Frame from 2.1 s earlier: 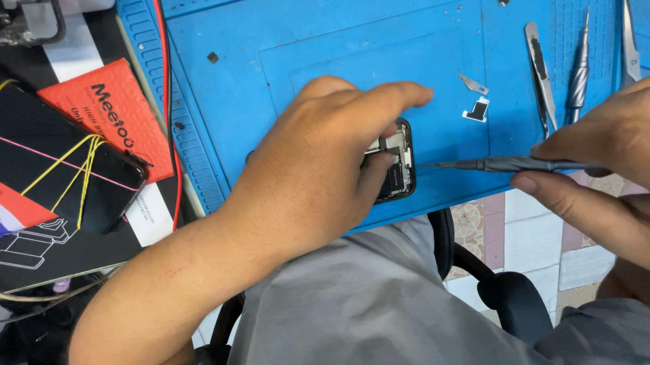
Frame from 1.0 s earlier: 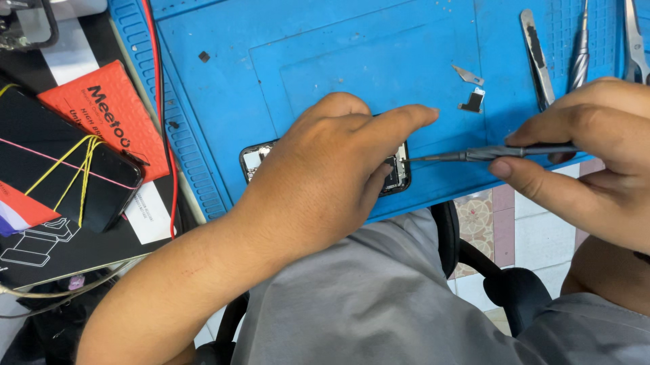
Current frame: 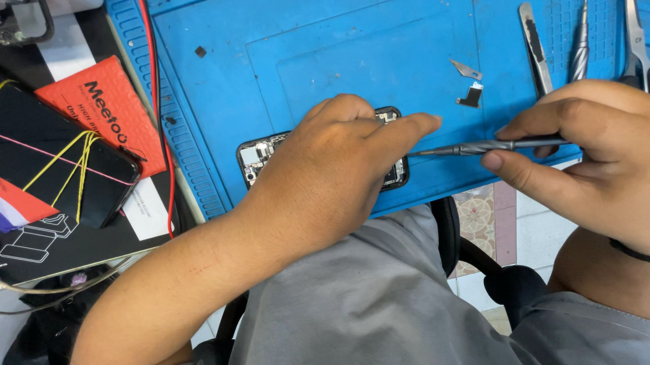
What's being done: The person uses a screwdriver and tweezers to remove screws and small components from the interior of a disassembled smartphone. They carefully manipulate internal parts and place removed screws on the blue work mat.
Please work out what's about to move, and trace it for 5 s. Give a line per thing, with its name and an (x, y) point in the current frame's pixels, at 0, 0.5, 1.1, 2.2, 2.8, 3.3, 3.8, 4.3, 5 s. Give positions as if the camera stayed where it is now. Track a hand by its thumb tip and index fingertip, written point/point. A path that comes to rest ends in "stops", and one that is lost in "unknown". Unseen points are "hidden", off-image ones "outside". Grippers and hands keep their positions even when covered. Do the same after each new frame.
silver precision screwdriver: (490, 146) (494, 144) (477, 184) (451, 198) (434, 201) (436, 192) (434, 193) (541, 164) (516, 143)
left hand: (381, 163)/(431, 123) (387, 157)/(437, 120) (360, 134)/(392, 64) (332, 106)/(316, 29) (333, 103)/(317, 33) (331, 104)/(323, 27) (326, 103)/(320, 26) (322, 106)/(312, 26) (318, 109)/(311, 31)
right hand: (488, 164)/(512, 134) (495, 164)/(518, 132) (487, 203)/(497, 174) (474, 219)/(473, 201) (455, 242)/(456, 210) (472, 237)/(449, 184) (466, 231)/(452, 197) (547, 190)/(576, 174) (530, 166)/(560, 135)

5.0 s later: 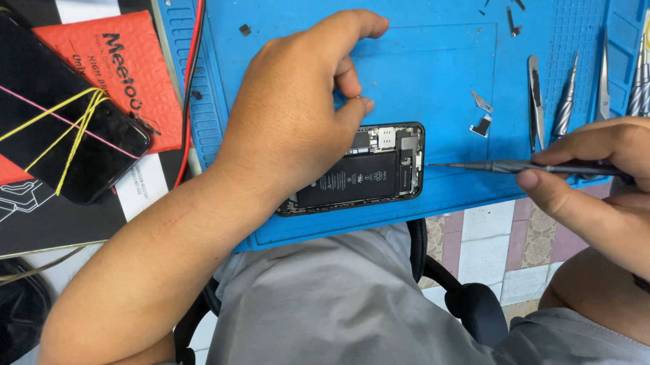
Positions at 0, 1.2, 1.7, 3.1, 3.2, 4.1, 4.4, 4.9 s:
silver precision screwdriver: (513, 166) (503, 174) (502, 175) (511, 158) (511, 157) (488, 170) (496, 173) (533, 176)
left hand: (364, 102)/(383, 25) (367, 106)/(385, 29) (367, 104)/(386, 31) (446, 165)/outside (446, 166)/outside (432, 175)/(510, 33) (447, 184)/outside (406, 168)/(444, 28)
right hand: (524, 187)/(550, 164) (503, 189)/(531, 172) (499, 189)/(528, 169) (513, 167)/(557, 158) (512, 165)/(556, 157) (491, 177)/(520, 166) (506, 185)/(538, 175) (533, 184)/(578, 166)

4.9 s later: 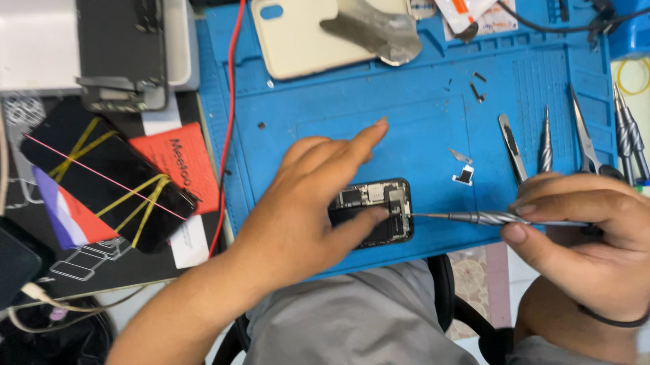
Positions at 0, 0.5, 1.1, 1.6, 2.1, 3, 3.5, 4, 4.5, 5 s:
silver precision screwdriver: (498, 218) (452, 216) (444, 216) (435, 218) (419, 207) (390, 189) (396, 194) (392, 192) stops
left hand: (380, 219)/(383, 122) (397, 202)/(386, 130) (397, 204)/(385, 131) (402, 203)/(391, 130) (217, 207)/(203, 160) (365, 166)/(357, 111) (369, 173)/(364, 122) (374, 182)/(365, 122) stops
right hand: (500, 225)/(532, 208) (470, 234)/(475, 217) (457, 233)/(466, 217) (452, 246)/(475, 230) (274, 248)/(267, 232) (445, 218)/(436, 203) (438, 212)/(443, 208) (423, 208)/(443, 202) (432, 205)/(434, 198) (437, 211)/(426, 192)

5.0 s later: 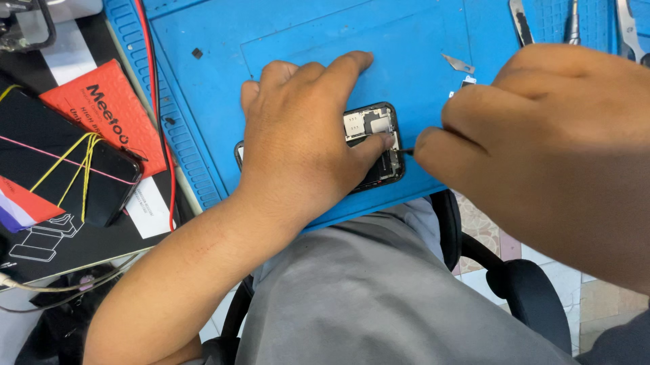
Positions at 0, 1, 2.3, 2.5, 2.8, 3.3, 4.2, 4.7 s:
silver precision screwdriver: (408, 151) (483, 127) (431, 105) (425, 106) (421, 108) (453, 97) (504, 80) (494, 105)
left hand: (385, 141)/(369, 61) (381, 142)/(355, 34) (376, 151)/(350, 44) (375, 151)/(349, 44) (373, 152)/(346, 46) (378, 149)/(352, 43) (358, 153)/(344, 63) (373, 161)/(363, 92)
right hand: (466, 176)/(452, 153) (498, 147)/(507, 115) (450, 118)/(447, 98) (448, 119)/(441, 100) (445, 119)/(438, 100) (436, 117)/(390, 101) (515, 94)/(534, 76) (518, 108)/(531, 77)

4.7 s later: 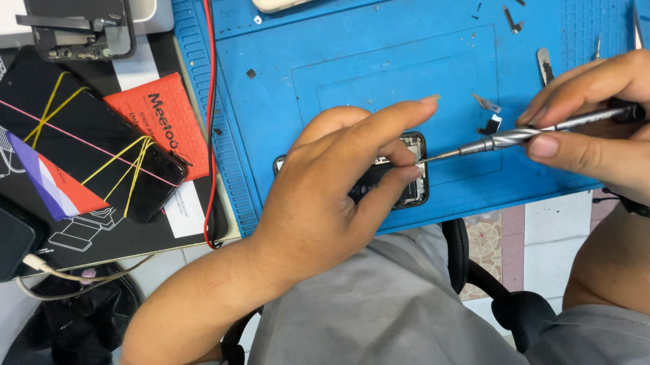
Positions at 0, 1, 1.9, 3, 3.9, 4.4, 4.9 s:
silver precision screwdriver: (518, 136) (487, 178) (454, 179) (464, 173) (450, 171) (495, 135) (469, 126)
left hand: (415, 176)/(424, 113) (302, 104)/(292, 30) (300, 108)/(289, 38) (388, 249)/(417, 182) (383, 237)/(419, 177) (380, 229)/(419, 177) (378, 219)/(419, 175)
right hand: (540, 141)/(554, 115) (507, 199)/(509, 175) (473, 200)/(483, 187) (487, 196)/(489, 175) (481, 205)/(471, 176) (514, 166)/(520, 132) (488, 144)/(488, 119)

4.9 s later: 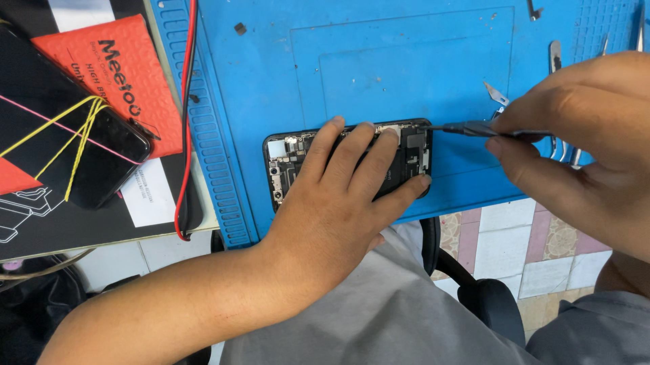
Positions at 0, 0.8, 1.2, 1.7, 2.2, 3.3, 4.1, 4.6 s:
silver precision screwdriver: (482, 129) (509, 195) (495, 204) (483, 209) (487, 204) (489, 134) (456, 125) (483, 114)
left hand: (378, 222)/(428, 177) (417, 207)/(423, 142) (404, 213)/(414, 154) (408, 229)/(397, 175) (398, 222)/(377, 137) (419, 254)/(424, 170) (415, 252)/(423, 168) (425, 261)/(424, 191)
right hand: (499, 149)/(505, 123) (537, 212)/(552, 200) (518, 214)/(542, 193) (500, 219)/(529, 202) (499, 208)/(526, 187) (506, 158)/(517, 132) (472, 145)/(516, 128) (494, 138)/(504, 104)

